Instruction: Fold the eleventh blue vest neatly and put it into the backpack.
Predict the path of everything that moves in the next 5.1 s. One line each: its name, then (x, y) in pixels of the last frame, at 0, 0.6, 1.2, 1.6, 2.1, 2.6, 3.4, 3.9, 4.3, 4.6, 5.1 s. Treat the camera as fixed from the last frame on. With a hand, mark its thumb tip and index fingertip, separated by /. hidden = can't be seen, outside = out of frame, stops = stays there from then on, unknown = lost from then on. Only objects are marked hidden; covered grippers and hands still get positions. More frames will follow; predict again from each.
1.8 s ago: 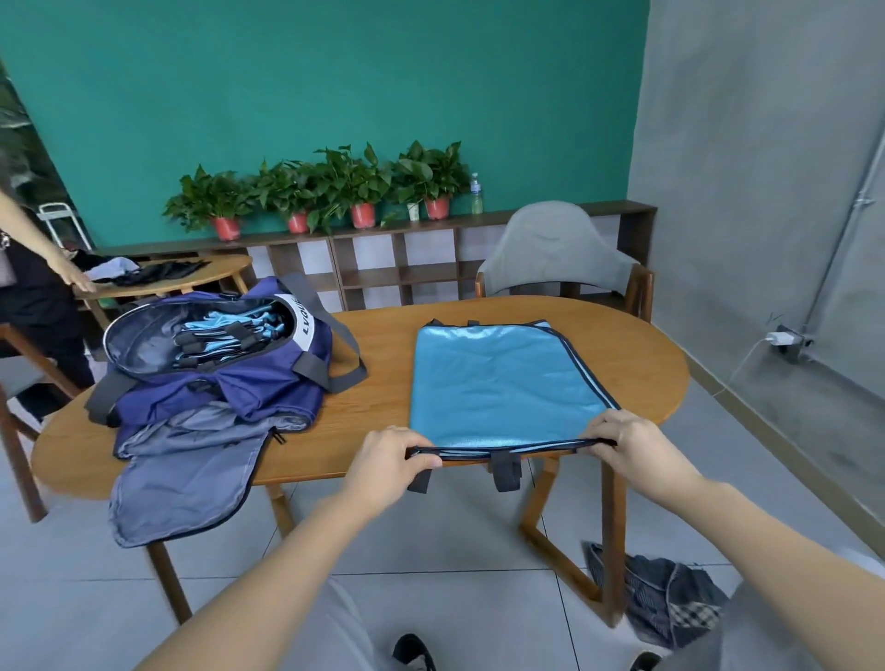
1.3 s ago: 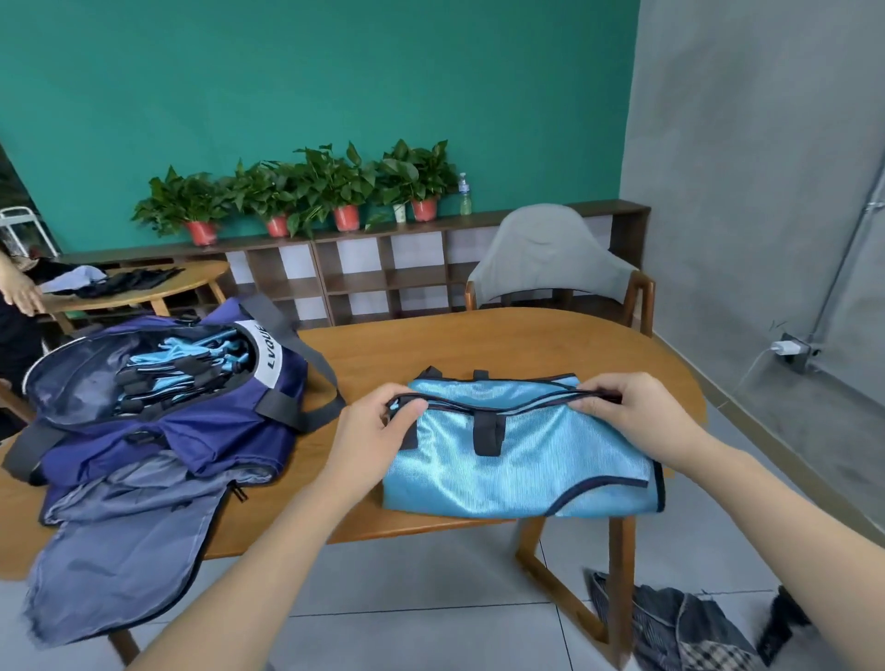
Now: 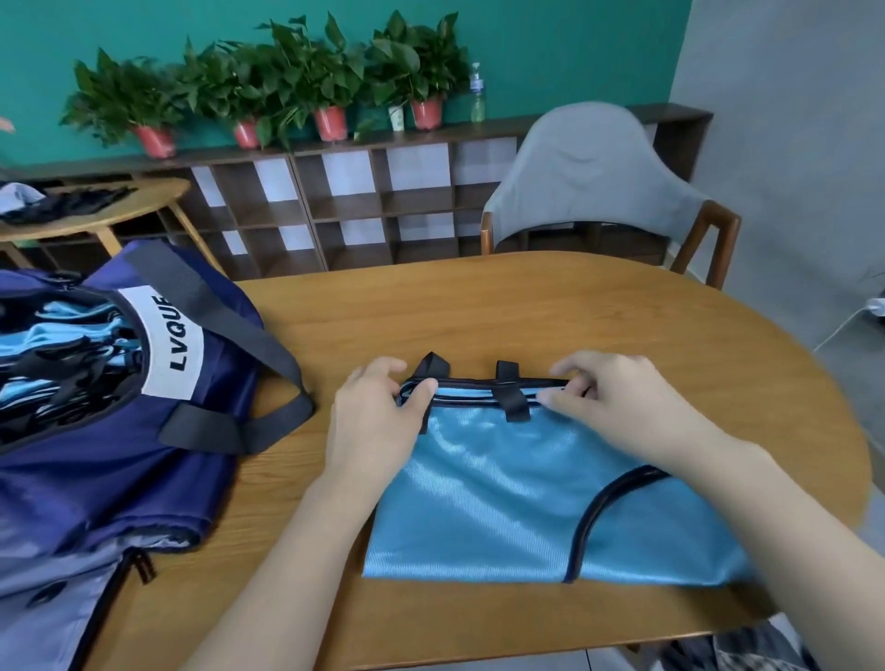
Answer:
light blue vest with black trim: (539, 487) (526, 478) (544, 460) (516, 436) (525, 480) (546, 534) (530, 441) (524, 443) (526, 431) (523, 417) (523, 409)
left hand: (429, 376)/(403, 361) (447, 389)/(446, 362) (536, 477)/(483, 395) (456, 433)/(448, 393) outside/(508, 567) (504, 647)/(491, 621) (429, 371)/(431, 344) (458, 393)/(474, 380) (466, 412)/(476, 396) (485, 464)/(483, 454) (518, 506)/(503, 457)
right hand: (541, 392)/(549, 374) (520, 409)/(503, 378) (571, 396)/(549, 379) (580, 433)/(569, 417) (634, 639)/(602, 552) (672, 668)/(647, 627) (556, 368)/(560, 360) (546, 378)/(554, 363) (504, 452)/(534, 461) (557, 426)/(554, 394) (537, 479)/(539, 477)

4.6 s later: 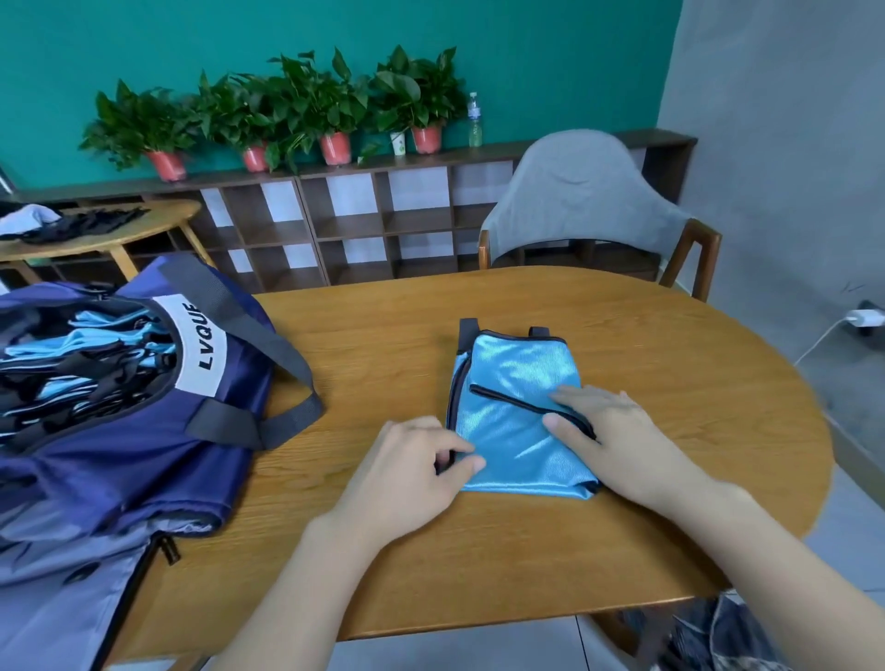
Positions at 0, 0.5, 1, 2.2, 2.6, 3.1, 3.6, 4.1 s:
light blue vest with black trim: (517, 412) (517, 404) (523, 417) (532, 465) (528, 463) (510, 442) (432, 451) (108, 464)
left hand: (483, 453)/(480, 446) (512, 489)/(499, 448) (484, 421)/(489, 421) (525, 440)/(489, 484) (518, 453)/(514, 423) (472, 428)/(488, 413) (422, 473)/(403, 423) (89, 501)/(46, 435)
right hand: (547, 419)/(546, 393) (530, 465)/(532, 465) (572, 434)/(570, 426) (534, 420)/(555, 405) (526, 455)/(536, 443) (544, 409)/(560, 385) (486, 447)/(471, 435) (179, 460)/(160, 415)

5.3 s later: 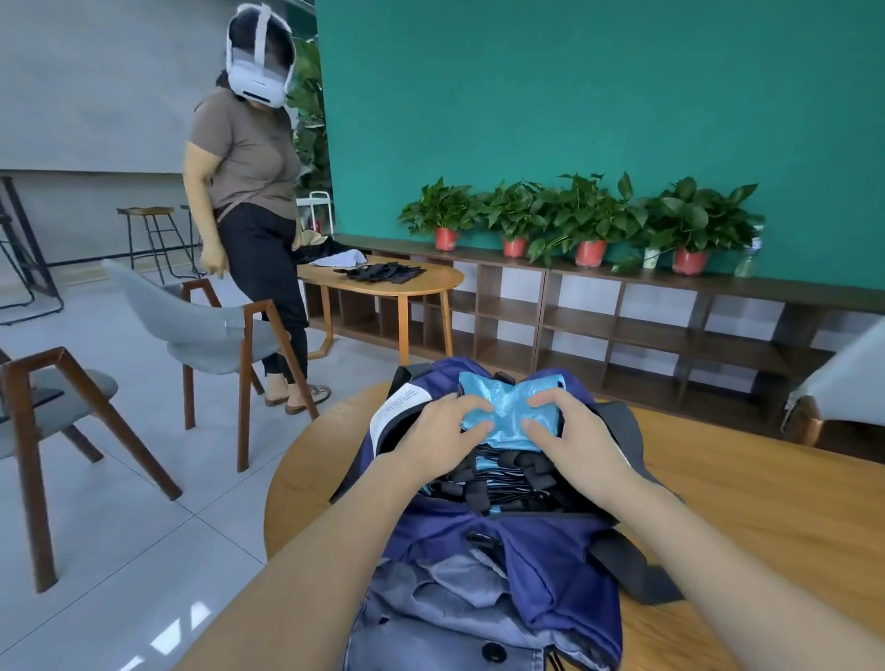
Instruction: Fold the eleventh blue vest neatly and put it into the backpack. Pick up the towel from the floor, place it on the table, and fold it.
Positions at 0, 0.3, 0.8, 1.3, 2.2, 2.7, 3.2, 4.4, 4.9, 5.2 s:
light blue vest with black trim: (509, 411) (513, 414) (504, 414) (508, 400) (557, 362) (736, 450) (823, 485) stops
purple backpack: (498, 526) (498, 526) (494, 507) (499, 510) (538, 424) (694, 533) (695, 556) (628, 488) stops
left hand: (490, 423)/(492, 410) (489, 428)/(491, 419) (484, 429)/(486, 431) (486, 398)/(485, 377) (522, 293)/(500, 279) (706, 416)/(675, 402) (848, 524)/(782, 433) outside outside outside
right hand: (525, 424)/(529, 406) (525, 424)/(563, 446) (511, 379)/(566, 357) (499, 398)/(558, 355) (602, 300)/(662, 272) (814, 451)/(864, 384) outside outside outside outside

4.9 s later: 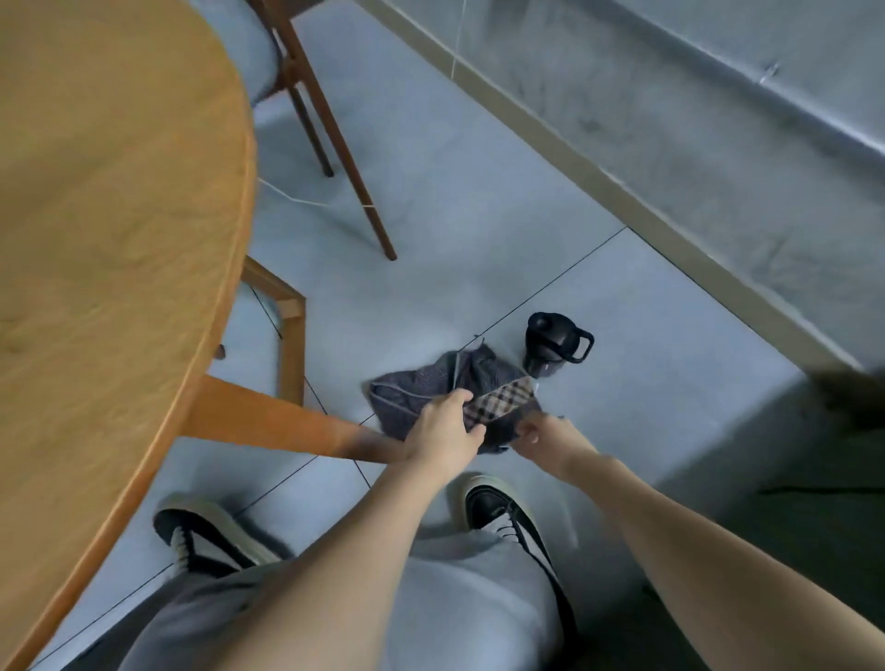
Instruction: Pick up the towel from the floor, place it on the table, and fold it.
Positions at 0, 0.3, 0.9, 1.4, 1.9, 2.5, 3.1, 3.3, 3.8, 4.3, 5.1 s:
gray towel with plaid band: (454, 387) (457, 388) (459, 388) (445, 400) (472, 455) hidden hidden hidden outside (133, 326) (102, 388)
left hand: (484, 424)/(472, 393) (489, 417)/(480, 388) (493, 424)/(489, 394) (499, 427)/(489, 388) (477, 368)/(474, 334) unknown
right hand: (518, 446)/(516, 441) (509, 445)/(517, 416) (525, 434)/(513, 417) (519, 410)/(517, 402) (547, 340)/(545, 338) unknown

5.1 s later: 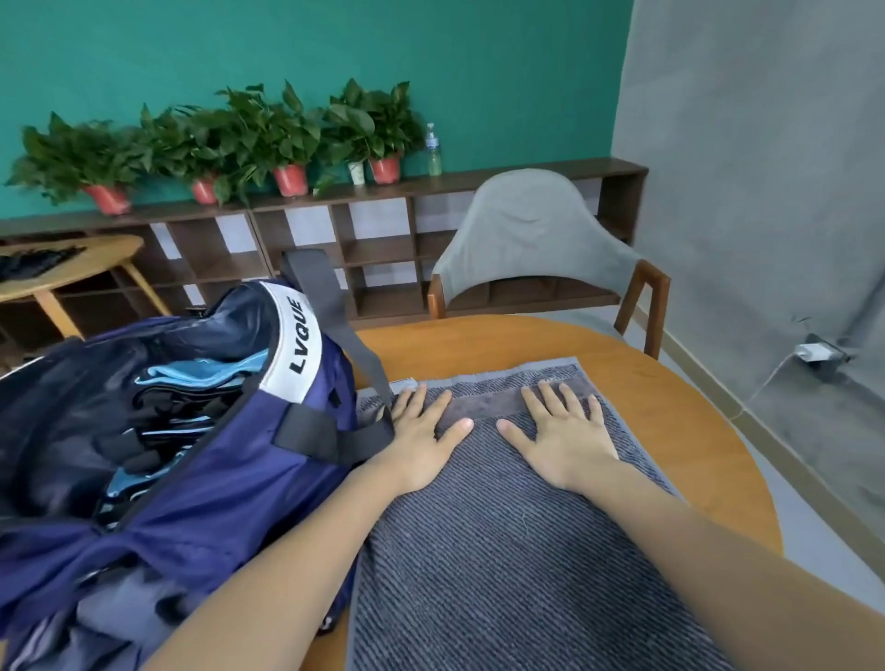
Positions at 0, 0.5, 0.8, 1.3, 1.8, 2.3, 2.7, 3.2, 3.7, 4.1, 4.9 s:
gray towel with plaid band: (519, 533) (433, 481) (444, 461) (463, 454) (474, 533) (477, 645) (481, 642) outside outside outside (485, 542)
left hand: (467, 419)/(447, 390) (405, 377)/(394, 352) (419, 352)/(407, 331) (430, 330)/(414, 317) (463, 498)/(456, 444) outside outside outside outside unknown
right hand: (503, 418)/(526, 382) (431, 373)/(460, 348) (442, 350)/(469, 327) (458, 334)/(483, 316) (485, 488)/(505, 437) outside outside outside outside unknown

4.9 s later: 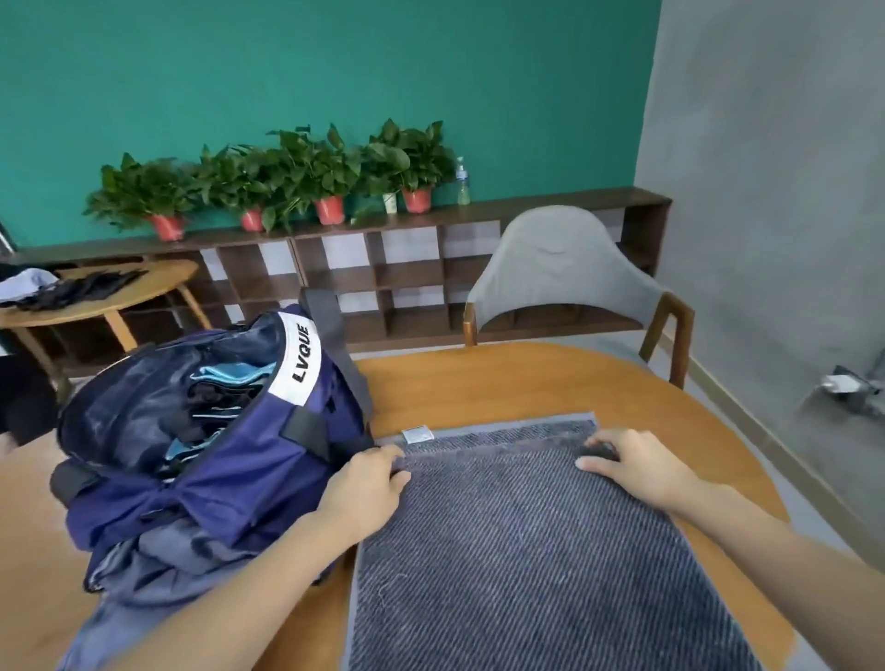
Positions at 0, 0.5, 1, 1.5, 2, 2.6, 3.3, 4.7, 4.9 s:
gray towel with plaid band: (526, 553) (506, 516) (504, 519) (514, 504) (566, 481) (598, 469) (557, 502) (567, 552) (558, 556)
left hand: (405, 466)/(403, 449) (374, 410)/(379, 416) (415, 447)/(403, 431) (419, 415)/(404, 418) (388, 298)/(366, 319) (396, 280)/(405, 251) (438, 412)/(443, 407) (415, 532)/(402, 509) (392, 573)/(399, 547)
right hand: (577, 460)/(580, 454) (567, 386)/(568, 388) (551, 428)/(557, 421) (588, 397)/(593, 397) (761, 295)/(778, 296) (772, 250)/(768, 236) (661, 392)/(651, 389) (566, 574)/(562, 556) (576, 567)/(574, 549)

